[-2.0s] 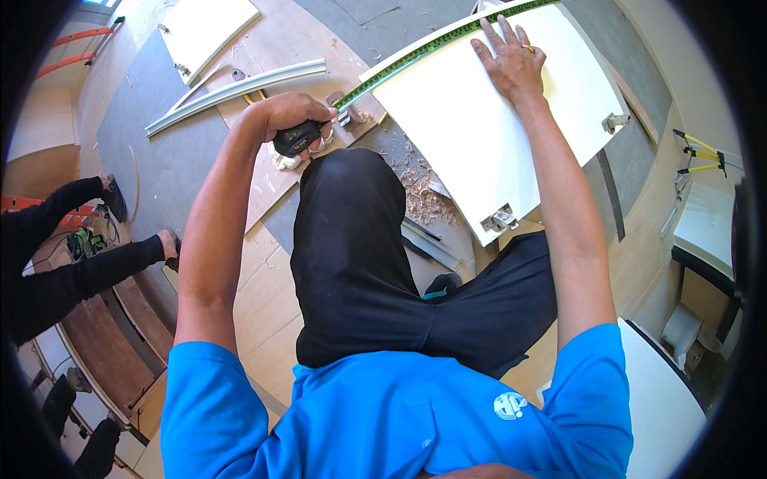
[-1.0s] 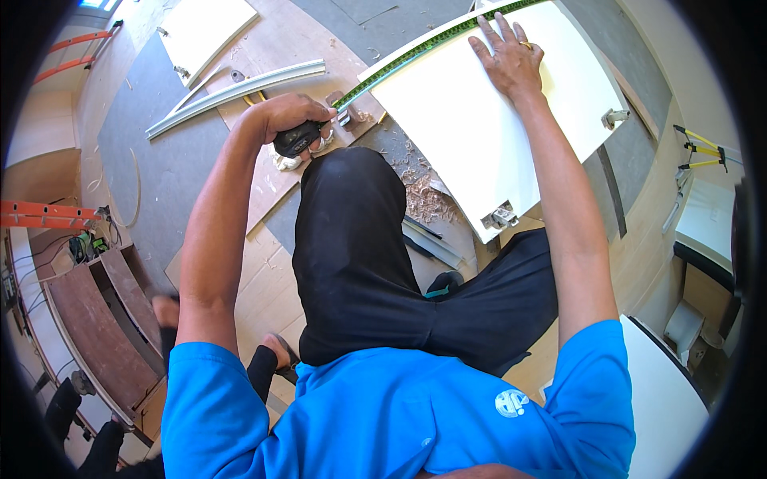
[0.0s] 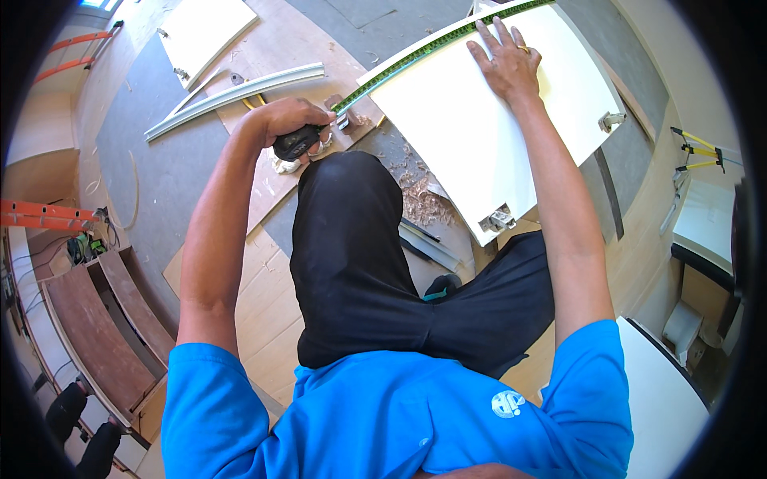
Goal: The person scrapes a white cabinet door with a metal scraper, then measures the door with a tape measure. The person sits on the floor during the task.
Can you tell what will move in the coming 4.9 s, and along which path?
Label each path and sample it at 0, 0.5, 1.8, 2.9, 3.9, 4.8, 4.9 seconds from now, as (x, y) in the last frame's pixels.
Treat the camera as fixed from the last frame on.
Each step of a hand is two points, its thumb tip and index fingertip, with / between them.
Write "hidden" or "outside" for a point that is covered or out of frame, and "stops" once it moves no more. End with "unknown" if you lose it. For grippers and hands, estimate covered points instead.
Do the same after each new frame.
black tape measure with green blade: (297, 141) (297, 143) (296, 143) (414, 268) (419, 285) (409, 292) (409, 291)
left hand: (334, 114)/(321, 138) (335, 114)/(322, 138) (333, 114)/(321, 139) (437, 252)/(415, 273) (441, 272)/(427, 291) (444, 267)/(432, 289) (442, 266)/(431, 288)

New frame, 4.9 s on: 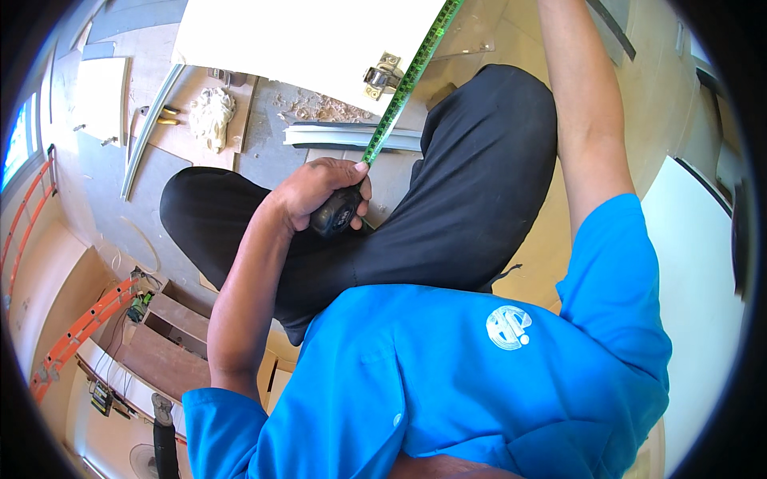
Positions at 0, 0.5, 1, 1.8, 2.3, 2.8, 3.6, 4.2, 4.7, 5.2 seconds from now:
black tape measure with green blade: (337, 211) (334, 207) (332, 207) (341, 213) (216, 158) (234, 163) (244, 163) (240, 164) stops
left hand: (366, 163)/(366, 194) (363, 163)/(363, 194) (362, 164)/(362, 193) (375, 167)/(373, 196) (233, 110)/(241, 135) (249, 116)/(255, 141) (261, 113)/(264, 142) (259, 114)/(261, 144) (257, 116)/(260, 146) (252, 116)/(257, 146)

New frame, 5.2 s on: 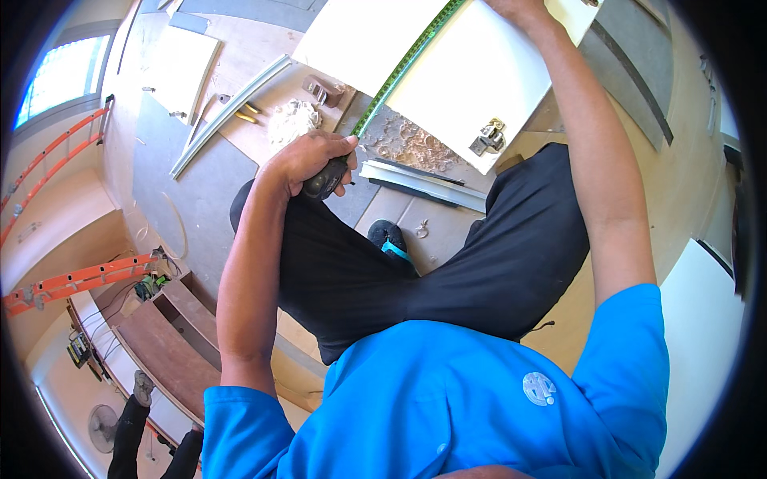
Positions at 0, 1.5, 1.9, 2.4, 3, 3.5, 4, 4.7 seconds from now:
black tape measure with green blade: (325, 178) (327, 179) (323, 176) (323, 177) (245, 155) (308, 144) (313, 153) hidden
left hand: (356, 138)/(350, 167) (355, 136)/(349, 163) (351, 134)/(349, 164) (348, 133)/(346, 165) (259, 117)/(268, 128) (326, 124)/(322, 135) (332, 134)/(317, 138) (311, 40)/(308, 29)
right hand: outside outside outside outside (423, 72)/(407, 23) (394, 91)/(376, 42) outside (425, 216)/(409, 183)

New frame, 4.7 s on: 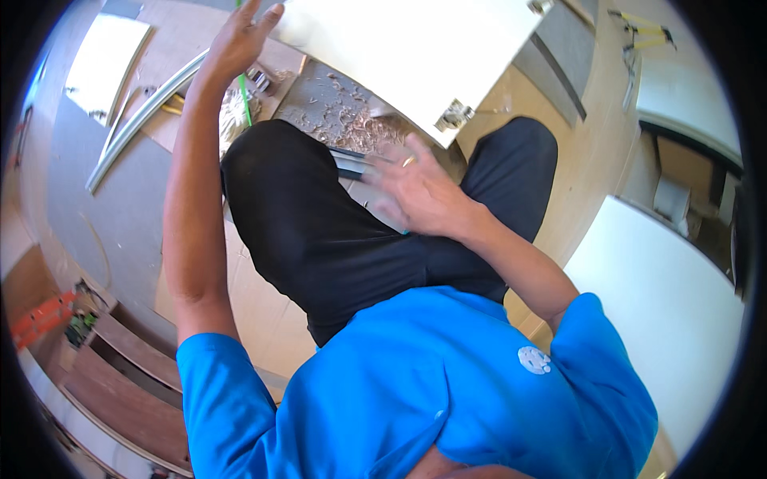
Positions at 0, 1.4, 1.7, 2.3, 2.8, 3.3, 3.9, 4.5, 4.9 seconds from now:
black tape measure with green blade: hidden (260, 151) (260, 151) (260, 151) (260, 151) (254, 135) (81, 250) outside outside
left hand: (280, 18)/(271, 8) (358, 361)/(426, 333) (245, 440)/(255, 444) outside/(237, 474) (254, 294)/(249, 294) (262, 124)/(247, 131) (114, 218)/(116, 225) (217, 456)/(225, 462) (188, 471)/outside
right hand: (390, 192)/(372, 162) (538, 291)/(533, 243) (614, 302)/(605, 284) (595, 329)/(585, 320) (524, 433)/(518, 426) (505, 453)/(498, 448) (533, 409)/(529, 398) (410, 435)/(419, 391) (464, 330)/(462, 288)

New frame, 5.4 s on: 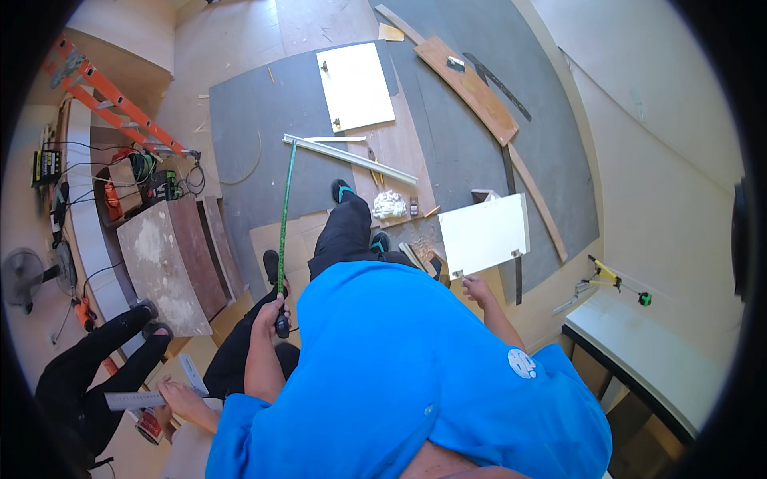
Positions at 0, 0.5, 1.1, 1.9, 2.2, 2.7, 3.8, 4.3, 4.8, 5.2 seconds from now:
black tape measure with green blade: (282, 323) (273, 231) (397, 216) (414, 158) (399, 151) (395, 150) stops
left hand: (280, 294)/(285, 309) (285, 199)/(284, 220) (370, 204)/(387, 218) (402, 146)/(411, 159) (392, 141)/(398, 153) (388, 141)/(394, 152) (392, 130)/(398, 142) stops
right hand: (460, 279)/(460, 279) (413, 172)/(409, 159) (447, 95)/(442, 95) (416, 39)/(414, 41) (372, 40)/(373, 40) (366, 45)/(364, 45) (367, 37)/(365, 37) stops

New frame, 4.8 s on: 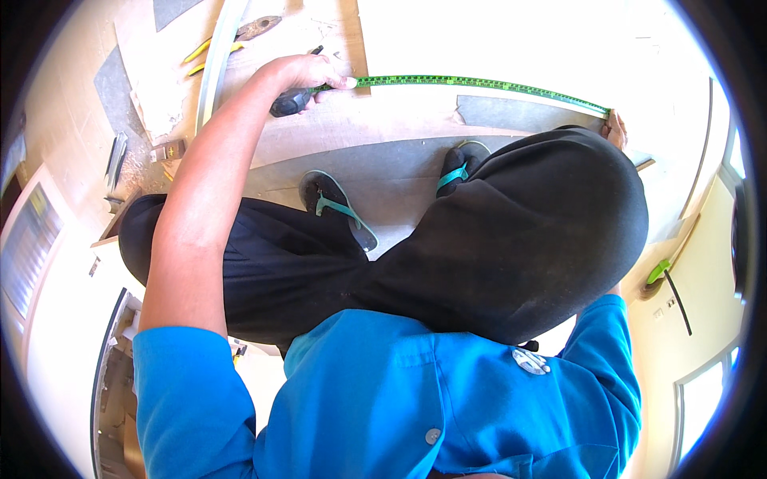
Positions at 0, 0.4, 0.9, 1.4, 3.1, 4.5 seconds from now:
black tape measure with green blade: (291, 102) (292, 102) (292, 102) (299, 103) outside outside
left hand: (354, 81)/(320, 96) (353, 84)/(325, 93) (351, 83)/(323, 96) (347, 86)/(335, 95) outside outside
right hand: (612, 108)/(610, 106) (612, 109)/(611, 107) (611, 110)/(609, 107) (609, 116)/(606, 114) outside/(605, 2) (611, 1)/(610, 6)

